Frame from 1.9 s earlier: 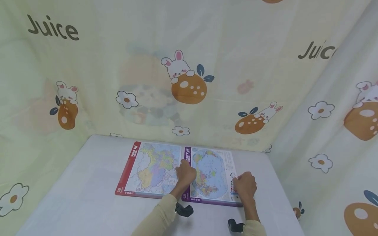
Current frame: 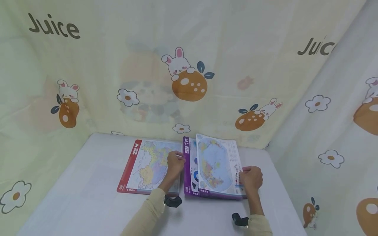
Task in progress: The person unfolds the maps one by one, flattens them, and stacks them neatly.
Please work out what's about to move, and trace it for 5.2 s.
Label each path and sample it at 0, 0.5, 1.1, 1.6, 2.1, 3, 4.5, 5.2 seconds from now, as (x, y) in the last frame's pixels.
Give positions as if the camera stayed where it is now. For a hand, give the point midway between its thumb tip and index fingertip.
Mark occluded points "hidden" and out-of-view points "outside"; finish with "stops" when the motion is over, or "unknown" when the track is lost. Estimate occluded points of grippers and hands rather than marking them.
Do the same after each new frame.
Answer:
purple-edged folding world map: (214, 167) (213, 164) (207, 164) (207, 166) (208, 170) stops
red-edged folding China map: (152, 166) (152, 166) (152, 166) (152, 166) (152, 166) (152, 166) (146, 198) (142, 205)
left hand: (190, 156) (173, 152) (152, 152) (145, 155) (143, 155) (139, 143) (144, 151) (142, 157)
right hand: (248, 170) (265, 168) (272, 172) (277, 174) (284, 177) (252, 161) (221, 180) (221, 180)

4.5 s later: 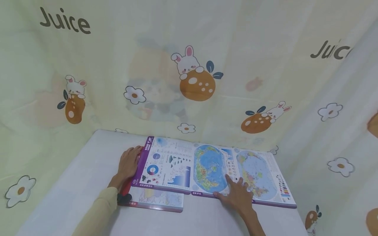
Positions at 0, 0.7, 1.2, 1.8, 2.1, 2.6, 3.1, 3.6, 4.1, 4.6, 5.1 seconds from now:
red-edged folding China map: (155, 195) (149, 209) (147, 207) (147, 201) (145, 200) (142, 207) (145, 215) (152, 225) (170, 227) (180, 216) (192, 195)
left hand: (148, 149) (146, 156) (142, 158) (135, 179) (135, 181) (130, 189) (130, 198) (135, 208) (141, 210) (149, 195) (161, 176)
right hand: (226, 181) (226, 181) (230, 177) (194, 195) (190, 198) (190, 203) (193, 207) (202, 216) (215, 217) (220, 207) (221, 184)

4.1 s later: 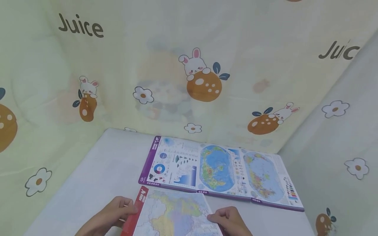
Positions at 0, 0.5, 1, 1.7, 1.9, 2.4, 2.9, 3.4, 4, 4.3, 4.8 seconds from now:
red-edged folding China map: (175, 218) (181, 203) (190, 182) (194, 168) (194, 166) (195, 166) (200, 165) (205, 165) (210, 165) (214, 165) (217, 167)
left hand: (148, 205) (156, 191) (168, 174) (175, 161) (176, 158) (177, 158) (177, 158) (173, 157) (168, 155) (164, 155) (160, 155)
right hand: (220, 215) (225, 206) (226, 184) (225, 169) (226, 169) (227, 169) (232, 167) (242, 167) (260, 169) (269, 172) (279, 175)

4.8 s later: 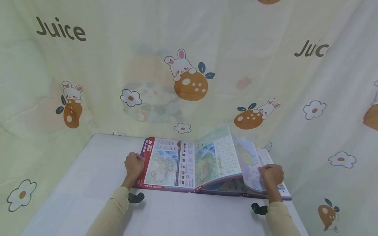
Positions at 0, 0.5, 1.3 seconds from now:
right hand: (267, 168) (276, 169) (287, 172)

